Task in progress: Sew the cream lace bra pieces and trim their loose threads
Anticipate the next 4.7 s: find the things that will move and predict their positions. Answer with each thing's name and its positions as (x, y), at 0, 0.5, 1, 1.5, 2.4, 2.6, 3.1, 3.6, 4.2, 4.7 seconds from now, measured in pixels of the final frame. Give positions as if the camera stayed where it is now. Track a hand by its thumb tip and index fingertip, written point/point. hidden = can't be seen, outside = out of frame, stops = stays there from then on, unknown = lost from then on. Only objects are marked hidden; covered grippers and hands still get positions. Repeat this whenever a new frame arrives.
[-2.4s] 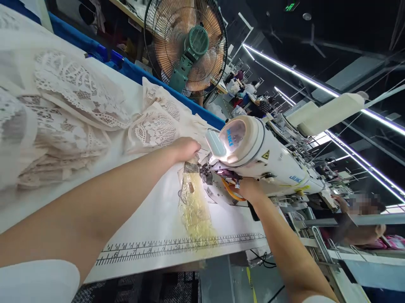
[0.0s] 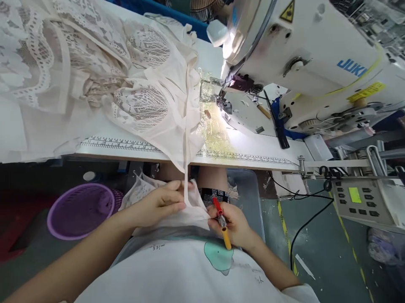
orange and red handled scissors: (222, 222) (219, 198) (210, 189) (211, 181) (204, 188) (222, 189) (231, 189) (230, 191) (232, 192) (233, 192)
cream lace bra piece: (161, 206) (148, 207) (143, 207) (150, 197) (182, 189) (192, 196) (199, 194) (188, 192) (188, 191) (193, 191)
left hand: (187, 203)/(173, 214) (186, 194)/(183, 204) (179, 194)/(179, 204) (177, 200)/(183, 209) (209, 209)/(208, 211) (201, 194)/(199, 197) (204, 183)/(197, 187) (199, 181)/(193, 182) (196, 181)/(189, 168) (198, 182)/(194, 169)
right hand: (208, 222)/(214, 221) (217, 217)/(223, 205) (203, 209)/(220, 190) (201, 198)/(207, 191) (206, 200)/(212, 193) (211, 206)/(215, 195) (218, 201)/(222, 190) (214, 196)/(221, 194) (213, 194)/(222, 192) (219, 193)/(223, 192)

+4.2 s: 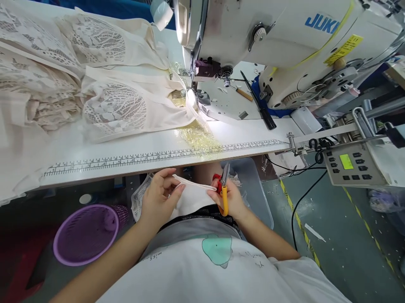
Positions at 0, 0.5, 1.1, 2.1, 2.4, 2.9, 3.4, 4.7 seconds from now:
orange and red handled scissors: (223, 189) (225, 188) (221, 193) (227, 200) (228, 201) (231, 201) (226, 203) (238, 204)
cream lace bra piece: (177, 198) (181, 198) (179, 206) (189, 212) (195, 206) (194, 207) (197, 207) (199, 209)
left hand: (183, 186)/(174, 173) (185, 187)/(179, 173) (174, 194)/(171, 177) (200, 193)/(192, 203) (199, 192)/(198, 197) (198, 193)/(196, 196) (204, 192)/(199, 198) (214, 196)/(204, 207)
right hand: (204, 195)/(214, 190) (209, 193)/(214, 190) (204, 193)/(209, 193) (204, 211)/(212, 201) (208, 214)/(215, 202) (208, 203)/(217, 204) (210, 203)/(217, 202) (236, 229)/(248, 209)

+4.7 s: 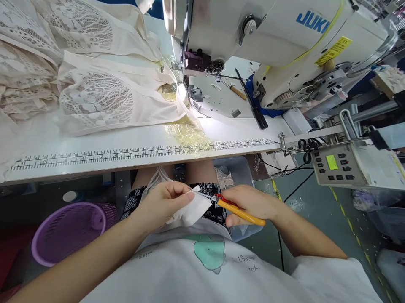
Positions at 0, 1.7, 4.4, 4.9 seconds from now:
orange and red handled scissors: (225, 204) (279, 187) (189, 181) (200, 199)
cream lace bra piece: (184, 209) (128, 206) (182, 191) (182, 191)
cream lace bra piece: (109, 99) (109, 99) hidden (133, 216)
left hand: (199, 195)/(190, 207) (44, 251)/(59, 227) unknown
right hand: (221, 229)/(235, 208) (248, 185)/(241, 193) (176, 211)/(185, 191) (197, 222)/(209, 208)

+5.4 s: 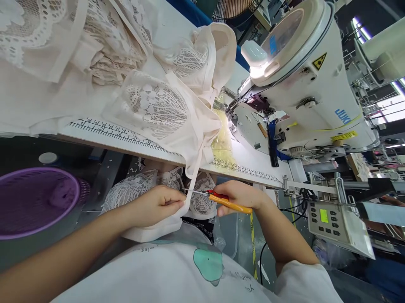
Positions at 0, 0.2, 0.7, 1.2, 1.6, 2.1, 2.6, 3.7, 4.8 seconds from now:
orange and red handled scissors: (216, 198) (218, 195) (217, 197) (224, 194) (228, 199) (221, 209) (224, 199) (229, 208) (214, 209)
cream lace bra piece: (146, 206) (145, 204) (177, 211) (193, 215) (200, 213) (197, 216) (200, 218) (203, 206) (199, 227)
left hand: (186, 202)/(181, 216) (186, 201)/(183, 213) (198, 195)/(192, 202) (205, 199)/(203, 205) (202, 199)/(203, 203) (206, 201)/(199, 199) (209, 214)/(209, 221) (202, 189)/(201, 187) (210, 210)/(209, 211)
right hand: (212, 220)/(224, 203) (213, 215)/(226, 201) (204, 216)/(193, 205) (218, 213)/(201, 205) (213, 212)/(212, 200) (210, 206)/(215, 206) (217, 220)/(217, 209) (217, 203)/(219, 205) (213, 217)/(224, 215)

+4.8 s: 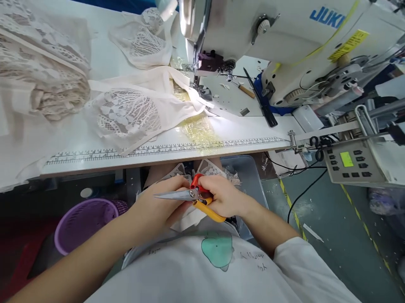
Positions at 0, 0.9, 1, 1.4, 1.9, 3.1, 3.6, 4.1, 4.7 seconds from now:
orange and red handled scissors: (195, 196) (218, 194) (225, 202) hidden (226, 279) (234, 164) (238, 179) stops
cream lace bra piece: (185, 216) (170, 212) (166, 226) hidden hidden (179, 195) (186, 193) stops
left hand: (189, 198)/(193, 199) (169, 187)/(168, 196) (161, 197)/(165, 205) unknown
right hand: (197, 204)/(207, 198) (187, 196)/(197, 189) (188, 204)/(202, 199) unknown

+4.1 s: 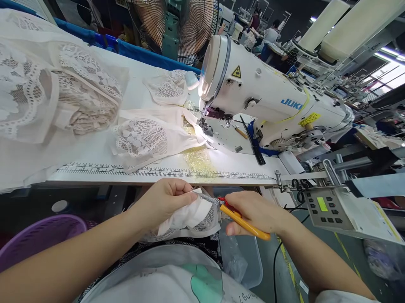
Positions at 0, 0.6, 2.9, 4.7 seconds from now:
orange and red handled scissors: (229, 211) (231, 211) (284, 228) (202, 239)
cream lace bra piece: (182, 216) (185, 219) (170, 233) (193, 204)
cream lace bra piece: (146, 140) (146, 140) (146, 140) (140, 230)
left hand: (202, 197)/(193, 204) (206, 198)/(196, 207) (156, 205)/(146, 212) unknown
right hand: (219, 236)/(239, 215) (217, 225)/(239, 215) (260, 228)/(268, 232) (193, 242)/(199, 238)

